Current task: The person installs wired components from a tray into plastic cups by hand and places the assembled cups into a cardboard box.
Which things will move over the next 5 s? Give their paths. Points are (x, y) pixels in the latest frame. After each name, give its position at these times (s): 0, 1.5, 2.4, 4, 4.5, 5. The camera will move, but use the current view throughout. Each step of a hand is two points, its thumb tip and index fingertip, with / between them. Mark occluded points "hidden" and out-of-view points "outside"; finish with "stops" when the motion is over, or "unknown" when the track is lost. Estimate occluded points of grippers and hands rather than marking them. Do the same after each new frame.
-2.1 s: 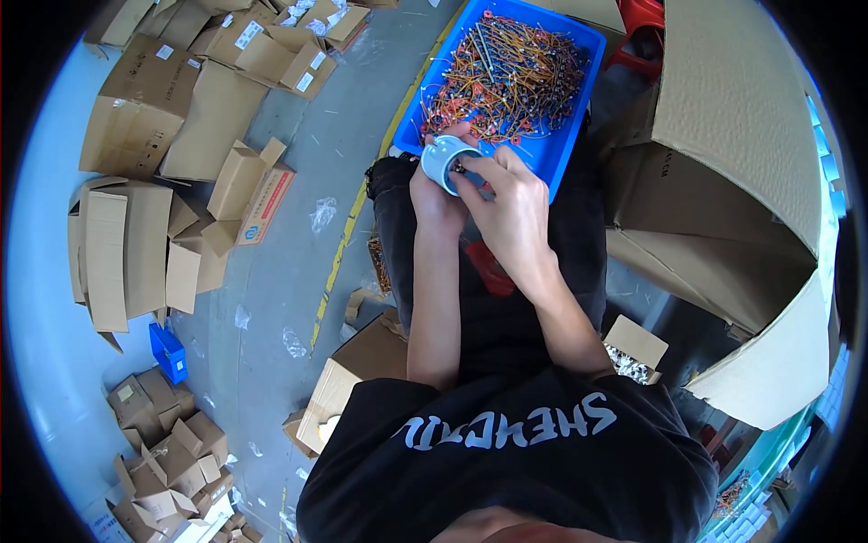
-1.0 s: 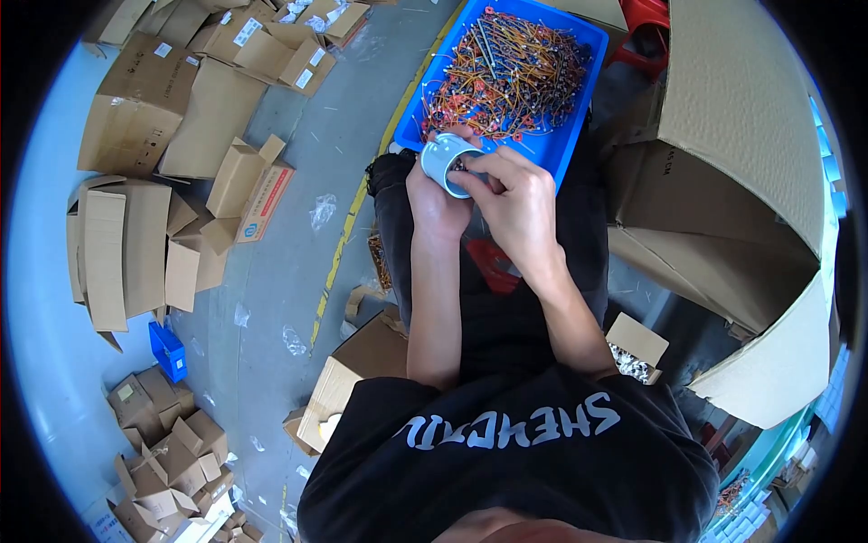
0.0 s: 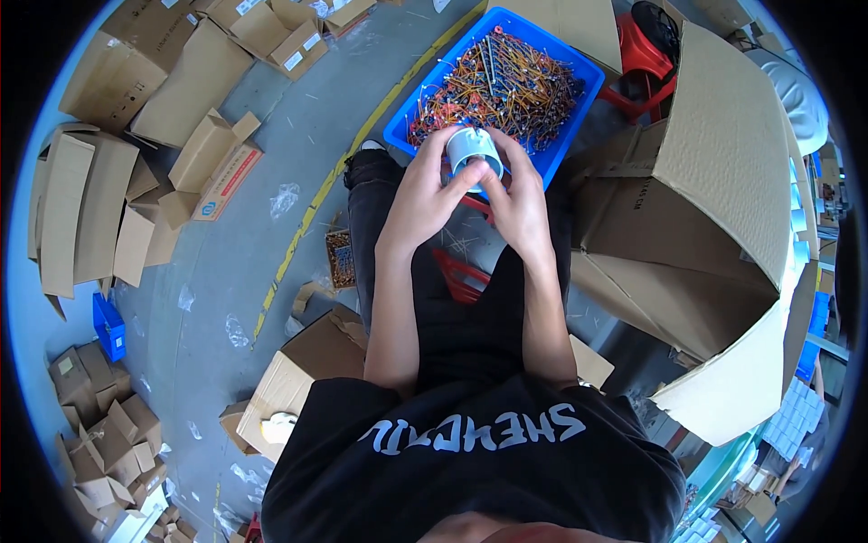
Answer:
light blue plastic cup: (473, 155) (471, 182) (519, 223) hidden hidden hidden
left hand: (480, 162)/(466, 138) (445, 137)/(460, 148) (499, 244)/(492, 193) (702, 479)/(705, 478) (495, 196)/(499, 199) (455, 182)/(458, 185)
right hand: (477, 169)/(493, 134) (473, 199)/(481, 149) (503, 265)/(547, 224) (744, 396)/(749, 404) (673, 414)/(683, 414) (814, 265)/(816, 247)

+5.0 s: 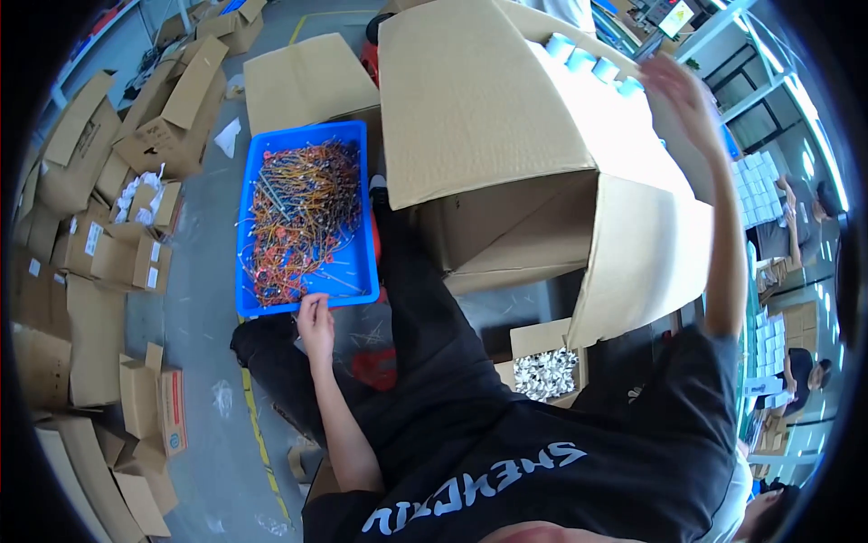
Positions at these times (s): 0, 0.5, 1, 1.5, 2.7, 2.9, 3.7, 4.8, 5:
light blue plastic cup: (580, 62) (591, 64) (598, 62) (347, 273) hidden hidden hidden hidden hidden
left hand: (317, 303)/(321, 304) (325, 302)/(328, 302) (333, 294)/(336, 293) (295, 299)/(317, 264) (469, 316)/(462, 303) (457, 316)/(453, 305) (394, 347)/(393, 340) stops
right hand: (646, 93)/(636, 77) (594, 82)/(593, 63) (608, 73)/(609, 65) (417, 252)/(384, 228) (382, 160)/(376, 145) (457, 259)/(448, 247) (404, 191)/(395, 194) (400, 201)/(398, 203) (404, 208)/(401, 211)

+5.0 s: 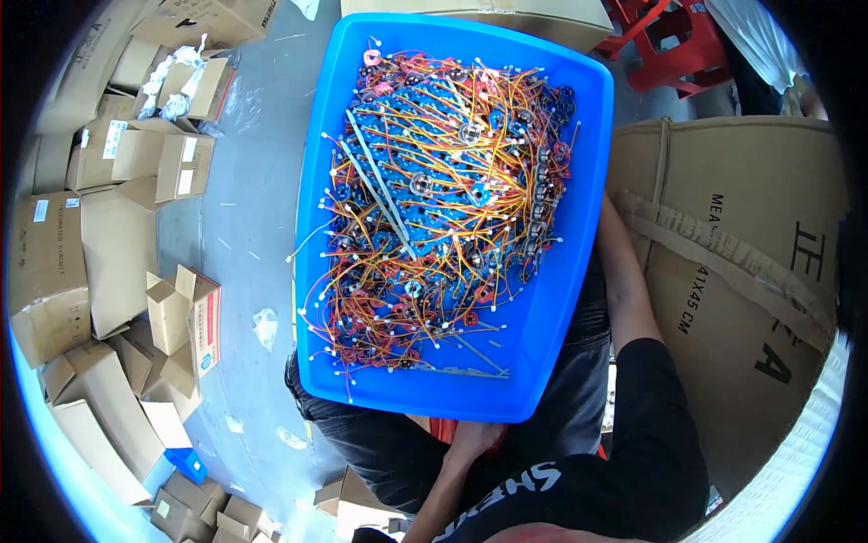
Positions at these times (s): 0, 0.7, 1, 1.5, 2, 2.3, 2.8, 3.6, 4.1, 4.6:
light blue plastic cup: hidden (612, 204) (554, 430) (488, 469) (397, 409) (462, 362) (473, 340) outside outside outside
small component with orange wires: hidden hidden hidden hidden hidden hidden hidden (585, 532) outside outside
left hand: (505, 411)/(506, 392) (515, 402)/(510, 389) (504, 435)/(530, 423) (449, 487)/(501, 450) (397, 411)/(393, 388) (457, 358)/(457, 337) (480, 339)/(472, 309) outside/(561, 516) outside outside
right hand: (552, 165)/(544, 162) (603, 215)/(606, 208) (567, 445)/(567, 443) outside outside (683, 542)/(698, 517) (702, 523)/(719, 505) (684, 541)/(700, 529) outside outside

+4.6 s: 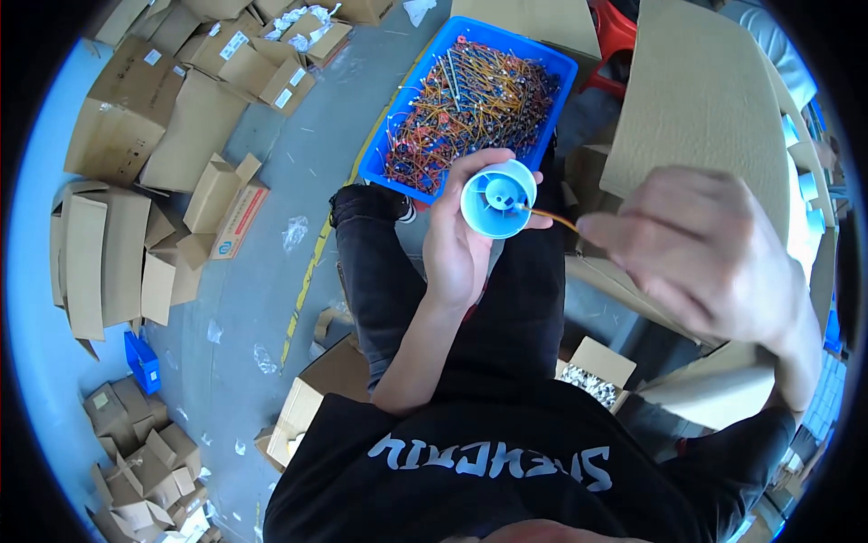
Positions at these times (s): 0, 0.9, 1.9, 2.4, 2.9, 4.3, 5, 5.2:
light blue plastic cup: (498, 198) (501, 237) (425, 232) (422, 217) (424, 216) (417, 225) (418, 225) (426, 223)
small component with orange wires: (556, 219) (564, 237) (438, 250) (435, 235) (432, 220) (422, 236) (430, 236) (437, 228)
left hand: (457, 179)/(501, 152) (441, 214)/(473, 173) (385, 202)/(419, 173) (384, 187)/(427, 162) (393, 190)/(431, 166) (375, 191)/(410, 173) (375, 188)/(425, 166) (387, 187)/(438, 168)
right hand: (628, 262)/(606, 230) (590, 269)/(576, 232) (438, 270)/(453, 247) (440, 239)/(444, 231) (431, 234)/(442, 217) (421, 251)/(436, 242) (432, 254)/(443, 235) (440, 243)/(454, 228)

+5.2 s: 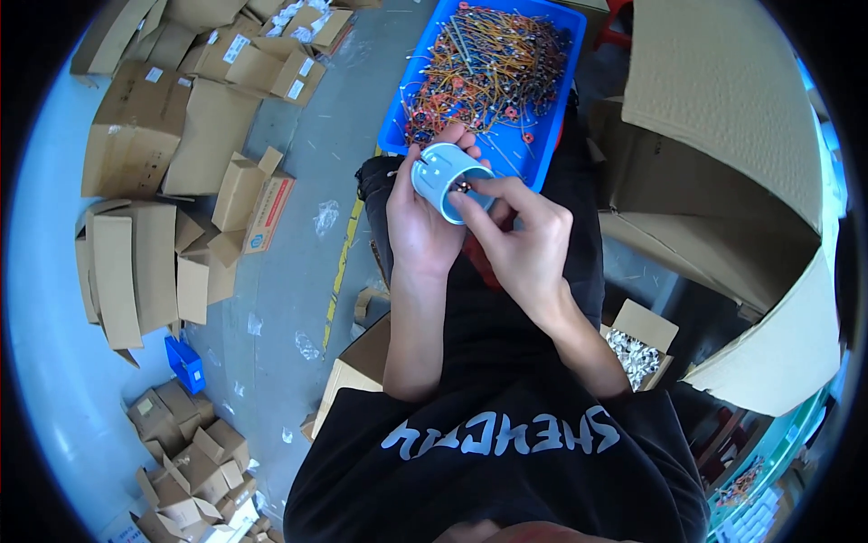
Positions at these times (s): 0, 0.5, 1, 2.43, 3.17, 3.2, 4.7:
light blue plastic cup: (450, 182) (450, 176) (450, 177) (472, 173) (465, 169) (467, 168) (498, 188)
left hand: (406, 150)/(455, 125) (407, 147)/(458, 124) (408, 152)/(454, 131) (465, 184)/(450, 148) (458, 169)/(439, 138) (461, 169)/(442, 138) (472, 153)/(478, 153)
right hand: (466, 200)/(479, 183) (461, 196)/(478, 187) (468, 197)/(482, 188) (482, 192)/(493, 157) (477, 183)/(492, 148) (479, 182)/(493, 147) (499, 204)/(507, 163)

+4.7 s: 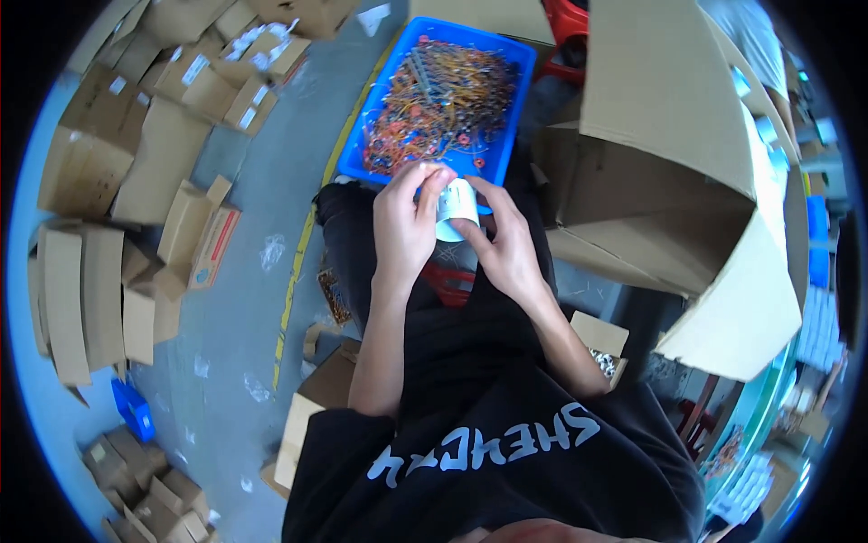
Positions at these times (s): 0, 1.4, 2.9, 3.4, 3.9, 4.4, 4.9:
light blue plastic cup: (456, 209) (769, 324) hidden hidden hidden hidden hidden
light blue plastic cup: (765, 129) (765, 129) (760, 126) (724, 85) (430, 116) (443, 184) (477, 165)
left hand: (433, 177)/(437, 178) (321, 232)/(322, 229) (394, 253)/(399, 252) (406, 243)/(411, 242) (426, 136)/(430, 136) (452, 178)/(439, 161) (464, 157)/(476, 148)
right hand: (456, 224)/(462, 186) (775, 326)/(767, 336) (758, 118)/(758, 115) (739, 77)/(735, 72) (709, 60)/(715, 63) (706, 47)/(713, 51) (663, 128)/(658, 76)

